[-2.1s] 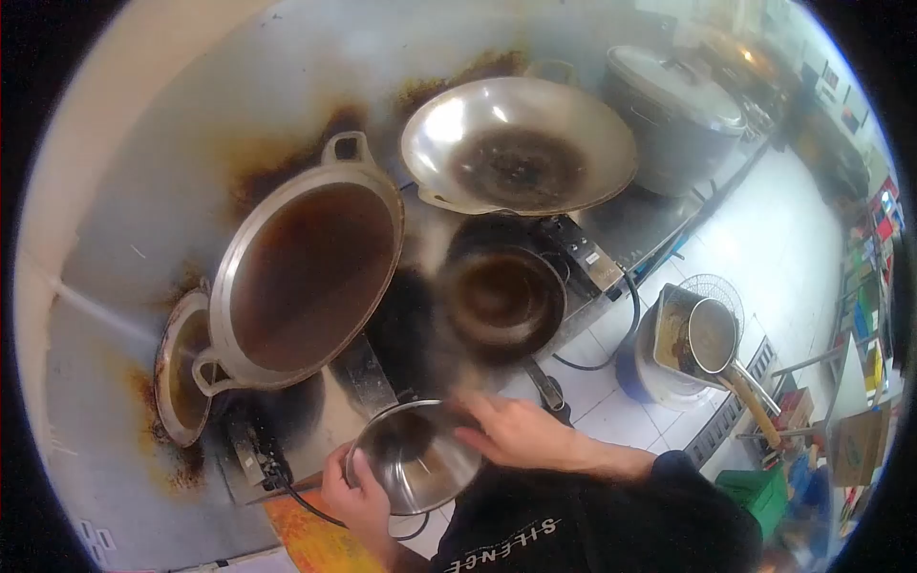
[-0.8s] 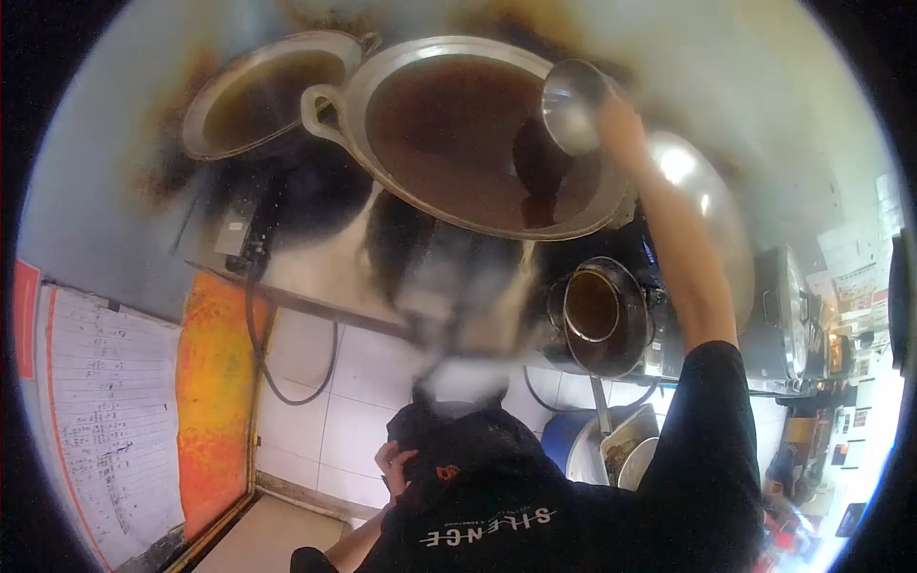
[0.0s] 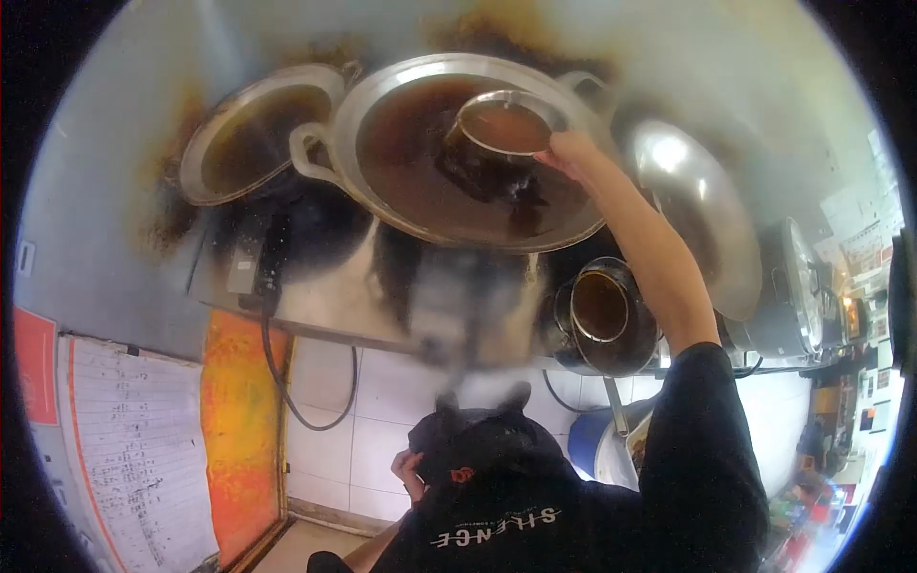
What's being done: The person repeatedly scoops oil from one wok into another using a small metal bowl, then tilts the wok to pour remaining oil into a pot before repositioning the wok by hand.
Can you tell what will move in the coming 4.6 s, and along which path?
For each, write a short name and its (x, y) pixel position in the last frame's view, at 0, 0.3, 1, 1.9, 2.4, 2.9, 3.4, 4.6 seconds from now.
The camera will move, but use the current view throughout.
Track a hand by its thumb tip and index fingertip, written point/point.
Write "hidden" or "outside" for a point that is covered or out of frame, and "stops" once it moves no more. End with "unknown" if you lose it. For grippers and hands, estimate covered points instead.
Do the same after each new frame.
small metal bowl: (504, 132) (539, 105) (703, 165) (743, 216) (756, 193) (731, 163) (569, 111) (570, 111)
left hand: (419, 459)/(406, 452) (428, 460)/(419, 453) (470, 438)/(463, 435) (525, 443)/(514, 438) (513, 453)/(507, 450) (443, 444)/(443, 442) (420, 442)/(412, 439) (444, 429)/(433, 423)
right hand: (551, 141)/(545, 140) (573, 123)/(571, 121) (729, 190)/(722, 184) (762, 236)/(762, 237) (775, 217)/(781, 212) (745, 200)/(740, 197) (603, 115)/(606, 118) (612, 132)/(608, 141)

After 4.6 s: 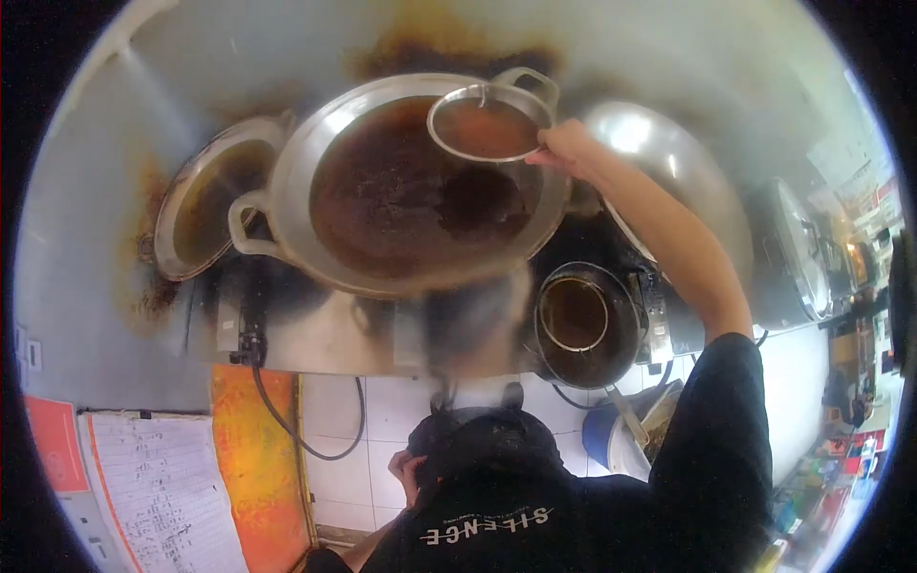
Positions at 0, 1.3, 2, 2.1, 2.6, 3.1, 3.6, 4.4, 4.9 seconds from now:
small metal bowl: (490, 123) (736, 195) (731, 181) (718, 194) (716, 201) (712, 207) (702, 189) (705, 176) (701, 172)
steel pot with strainer inside: (587, 324) (587, 324) (587, 324) (587, 324) (587, 324) (576, 294) (580, 287) (568, 261) (563, 248)
left hand: (425, 459)/(413, 454) (448, 440)/(442, 431) (465, 442)/(462, 434) (460, 431)/(465, 430) (527, 333)/(522, 333) (513, 255)/(507, 255) (621, 374)/(617, 371) (596, 310)/(598, 309) (610, 299)/(610, 298)
right hand: (539, 136)/(540, 145) (760, 217)/(761, 220) (755, 206)/(759, 202) (746, 218)/(750, 213) (740, 232)/(736, 234) (733, 239)/(731, 243) (724, 221)/(722, 219) (724, 209)/(721, 207) (718, 202)/(714, 193)

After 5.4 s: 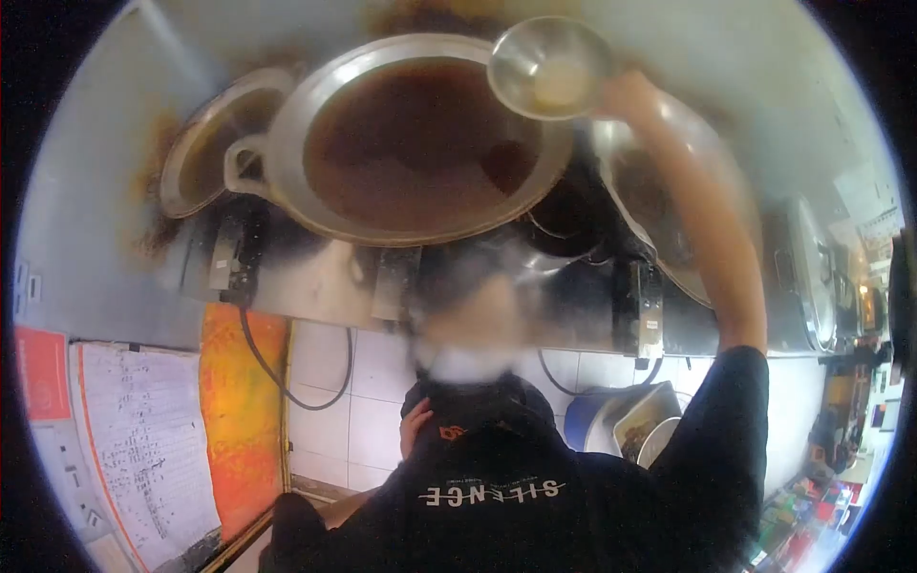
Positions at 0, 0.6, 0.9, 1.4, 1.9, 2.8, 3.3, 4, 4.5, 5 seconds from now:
small metal bowl: (552, 69) (451, 121) (425, 117) (464, 97) (600, 88) (757, 201) (761, 174) (539, 69) (452, 121) (421, 109)
left hand: (435, 431)/(436, 413) (401, 435)/(391, 428) (397, 432)/(387, 424) (402, 428)/(396, 422) (420, 421)/(412, 414) (443, 419)/(438, 411) (442, 418)/(438, 411) (425, 428)/(413, 420) (405, 436)/(394, 432) (403, 435)/(395, 430)
right hand: (602, 96)/(611, 96) (491, 121)/(497, 118) (471, 123)/(480, 130) (509, 108)/(517, 115) (641, 121)/(638, 124) (777, 228)/(780, 232) (788, 205)/(791, 212) (592, 86)/(597, 87) (492, 114)/(502, 109) (467, 113)/(468, 122)

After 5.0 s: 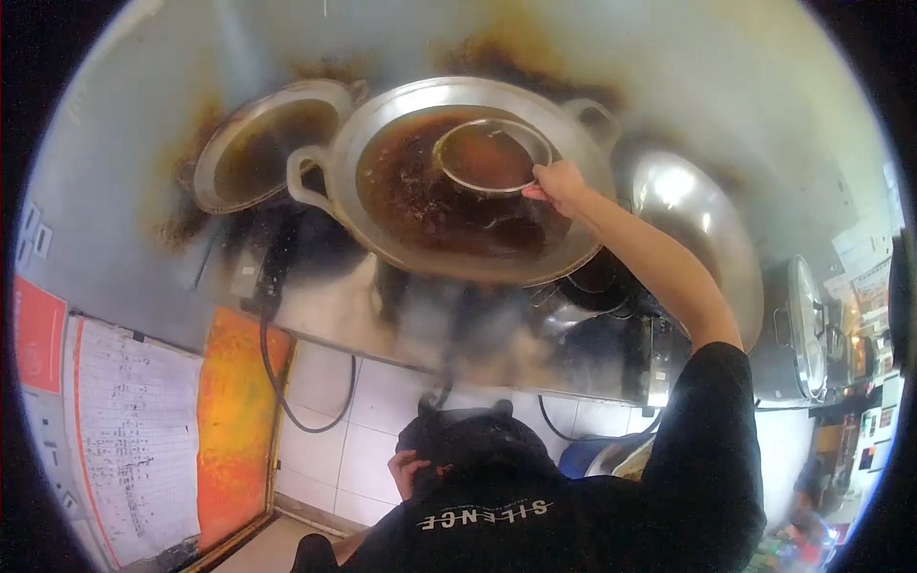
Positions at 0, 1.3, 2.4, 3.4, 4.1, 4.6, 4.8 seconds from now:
small metal bowl: (493, 158) (756, 264) (724, 209) (479, 173) (551, 129) (704, 202) (729, 239)
left hand: (428, 467)/(420, 462) (453, 451)/(452, 439) (462, 457)/(456, 447) (439, 465)/(430, 456) (433, 455)/(424, 450) (461, 453)/(453, 444) (464, 449)/(463, 438)
right hand: (535, 170)/(534, 178) (773, 281)/(772, 292) (740, 240)/(737, 243) (524, 175)/(525, 187) (595, 148)/(591, 159) (729, 227)/(724, 234) (754, 261)/(748, 272)

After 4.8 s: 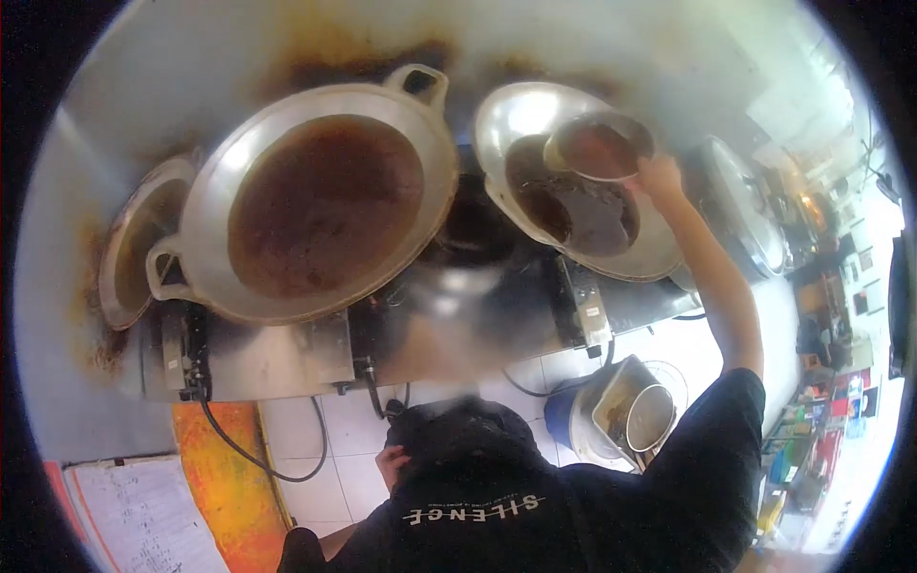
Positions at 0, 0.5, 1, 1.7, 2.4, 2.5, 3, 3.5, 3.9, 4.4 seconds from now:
small metal bowl: (603, 148) (692, 136) (658, 123) (362, 115) (273, 206) (269, 200) (310, 150) (520, 116) (624, 150) (687, 108)
left hand: (406, 459)/(401, 449) (427, 457)/(422, 450) (420, 458)/(413, 447) (387, 479)/(376, 477) (366, 493)/(354, 487) (367, 491)/(356, 488) (378, 484)/(368, 479) (396, 465)/(388, 463) (414, 453)/(405, 442) (421, 459)/(414, 451)
right hand: (642, 160)/(640, 175) (722, 159)/(726, 173) (693, 149)/(696, 151) (402, 106)/(409, 107) (309, 196)/(312, 204) (304, 193)/(311, 202) (357, 143)/(360, 153) (569, 132)/(566, 144) (658, 163)/(657, 180) (715, 135)/(716, 150)

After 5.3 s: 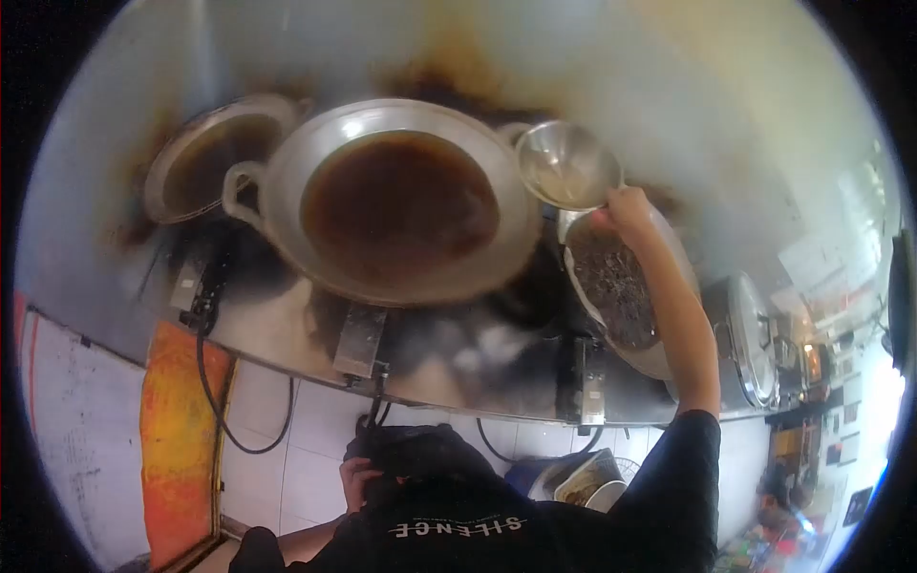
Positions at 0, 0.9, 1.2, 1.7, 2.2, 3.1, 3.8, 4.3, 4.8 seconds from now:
small metal bowl: (567, 166) (379, 191) (358, 178) (467, 153) (646, 236) (749, 233) (561, 163) (432, 181) (383, 176)
left hand: (383, 481)/(376, 473) (347, 499)/(330, 482) (341, 504)/(328, 487) (350, 501)/(341, 483) (369, 496)/(377, 472) (396, 485)/(402, 463) (373, 492)/(377, 464) (354, 484)/(342, 472) (345, 482)/(332, 470)
right hand: (606, 193)/(602, 199) (418, 201)/(419, 209) (398, 189)/(397, 195) (511, 177)/(507, 186) (672, 260)/(665, 268) (763, 268)/(762, 281) (591, 194)/(596, 201) (462, 183)/(469, 193) (416, 190)/(413, 200)

